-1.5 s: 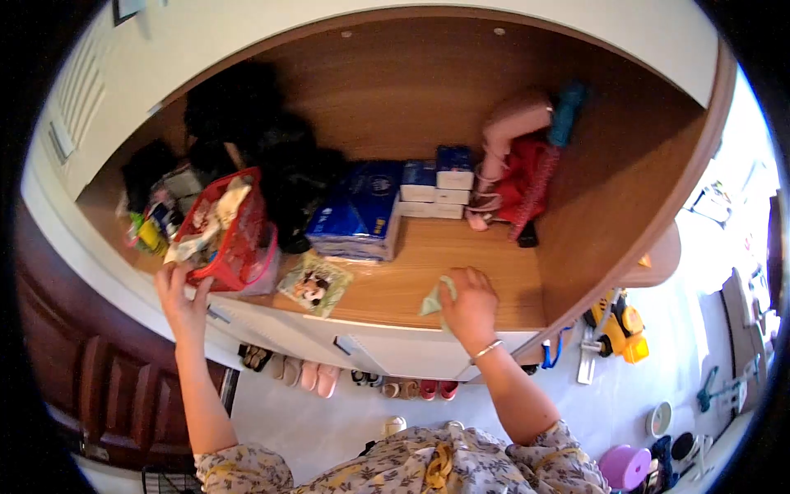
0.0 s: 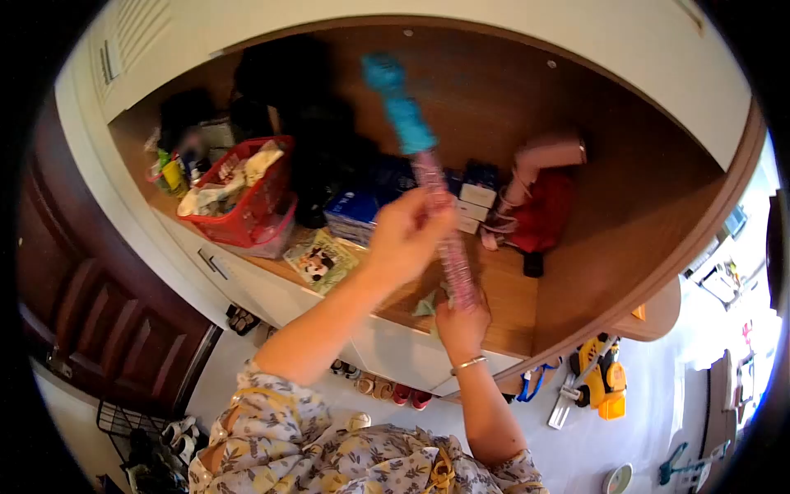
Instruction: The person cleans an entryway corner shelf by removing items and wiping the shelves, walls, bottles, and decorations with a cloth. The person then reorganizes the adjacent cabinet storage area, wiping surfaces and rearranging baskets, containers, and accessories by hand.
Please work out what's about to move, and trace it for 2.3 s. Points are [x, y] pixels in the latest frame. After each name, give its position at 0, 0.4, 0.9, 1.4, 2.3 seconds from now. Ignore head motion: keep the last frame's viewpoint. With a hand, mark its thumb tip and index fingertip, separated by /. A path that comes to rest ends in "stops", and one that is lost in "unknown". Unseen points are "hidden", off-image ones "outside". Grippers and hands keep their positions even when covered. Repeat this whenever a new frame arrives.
pink bubble wand with blue handle: [428, 177] [202, 188] [221, 161] [224, 175] [242, 163]
left hand: [451, 213]/[447, 201] [196, 158]/[211, 166] [225, 132]/[226, 140] [231, 149]/[220, 151] [546, 241]/[561, 197]

